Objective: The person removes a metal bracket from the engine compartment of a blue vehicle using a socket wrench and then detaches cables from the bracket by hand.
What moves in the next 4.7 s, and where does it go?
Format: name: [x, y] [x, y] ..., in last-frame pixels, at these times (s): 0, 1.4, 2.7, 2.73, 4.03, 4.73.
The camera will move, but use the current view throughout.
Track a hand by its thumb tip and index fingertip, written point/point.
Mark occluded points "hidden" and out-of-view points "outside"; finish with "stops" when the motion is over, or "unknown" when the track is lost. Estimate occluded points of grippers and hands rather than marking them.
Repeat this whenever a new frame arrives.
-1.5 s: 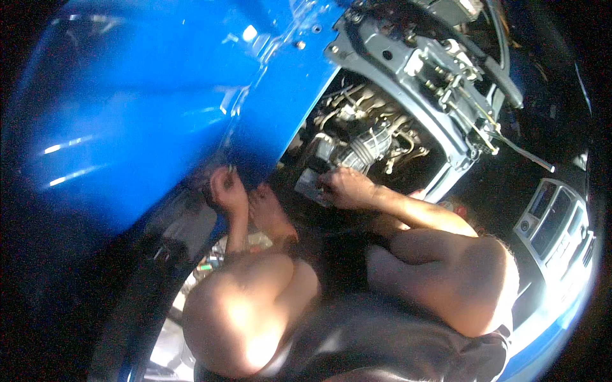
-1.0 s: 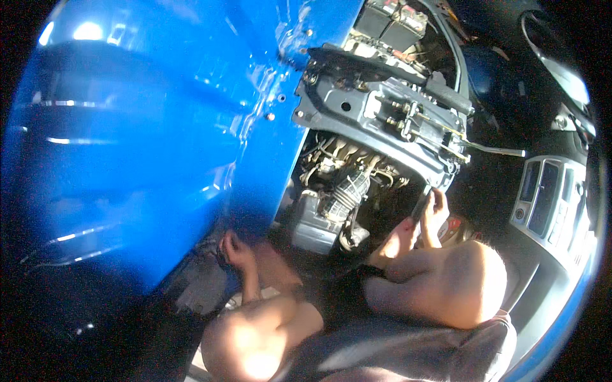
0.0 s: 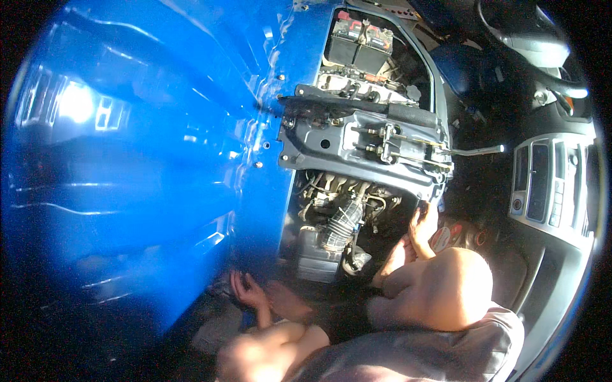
left hand: [245, 275]/[239, 273] [245, 275]/[239, 272] [243, 275]/[240, 274] [243, 276]/[239, 275] [242, 273]/[236, 271] [286, 172]/[286, 161]
right hand: [417, 206]/[424, 199] [424, 205]/[432, 197] [425, 205]/[432, 198] [425, 205]/[432, 198] [420, 205]/[427, 197] [401, 214]/[411, 201]

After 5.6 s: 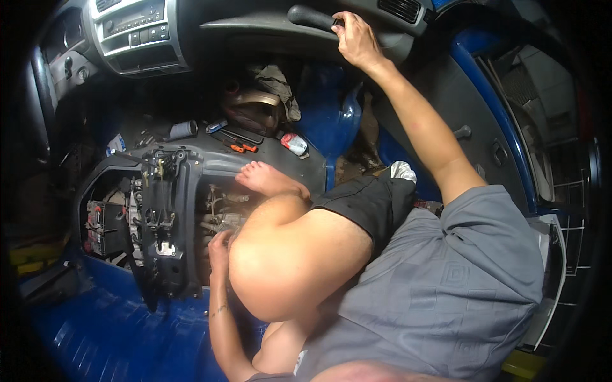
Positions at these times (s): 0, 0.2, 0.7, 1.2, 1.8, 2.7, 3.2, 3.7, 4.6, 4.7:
black gear shift knob: [314, 18] [325, 21] [235, 201] [203, 211] [195, 213] [177, 226] [172, 201] [172, 207] [176, 202] [181, 203]
left hand: [234, 237]/[232, 232] [236, 236]/[231, 231] [247, 219]/[222, 189] [210, 222]/[209, 211] [173, 217]/[188, 203] [173, 214]/[174, 212] [169, 188]/[172, 190] [167, 197]/[170, 201] [179, 208]/[163, 197] [175, 210]/[171, 204]
right hand: [334, 24]/[337, 17] [352, 24]/[354, 20] [250, 181]/[243, 181] [342, 30]/[340, 23] [353, 22]/[354, 17] unknown

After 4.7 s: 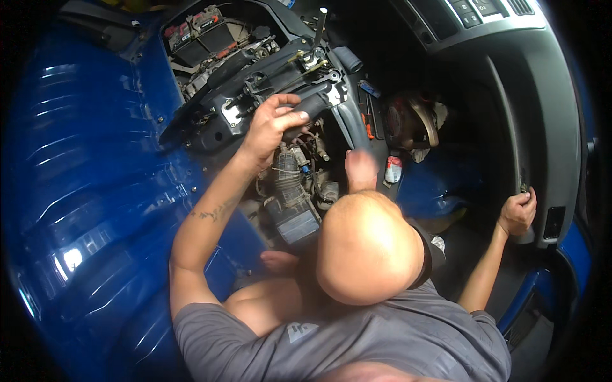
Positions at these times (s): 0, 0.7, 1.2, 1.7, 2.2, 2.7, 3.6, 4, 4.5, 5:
black gear shift knob: [306, 110] [319, 118] [505, 120] [513, 125] [520, 129] stops
left hand: [305, 114]/[301, 101] [322, 113]/[320, 106] [502, 130]/[516, 112] [519, 131]/[527, 118] [445, 166]/[448, 163] [437, 166]/[438, 164] [259, 227]/[247, 212] [260, 230]/[251, 212] stops
right hand: [533, 191]/[531, 189] [531, 209]/[530, 202] [524, 185]/[526, 177] [526, 183]/[530, 176] [529, 178]/[533, 176] [532, 174]/[536, 176] [535, 192]/[537, 185] [536, 190]/[536, 185] [537, 189]/[535, 187] [533, 191]/[532, 189]

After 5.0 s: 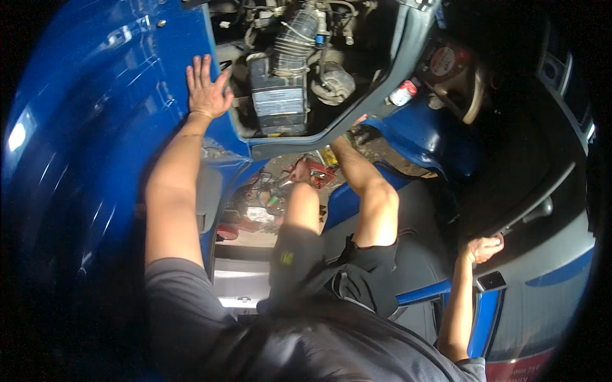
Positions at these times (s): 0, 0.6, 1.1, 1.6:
left hand: [227, 88]/[228, 68] [223, 84]/[225, 66] [211, 55]/[213, 39] [194, 62]/[175, 48]

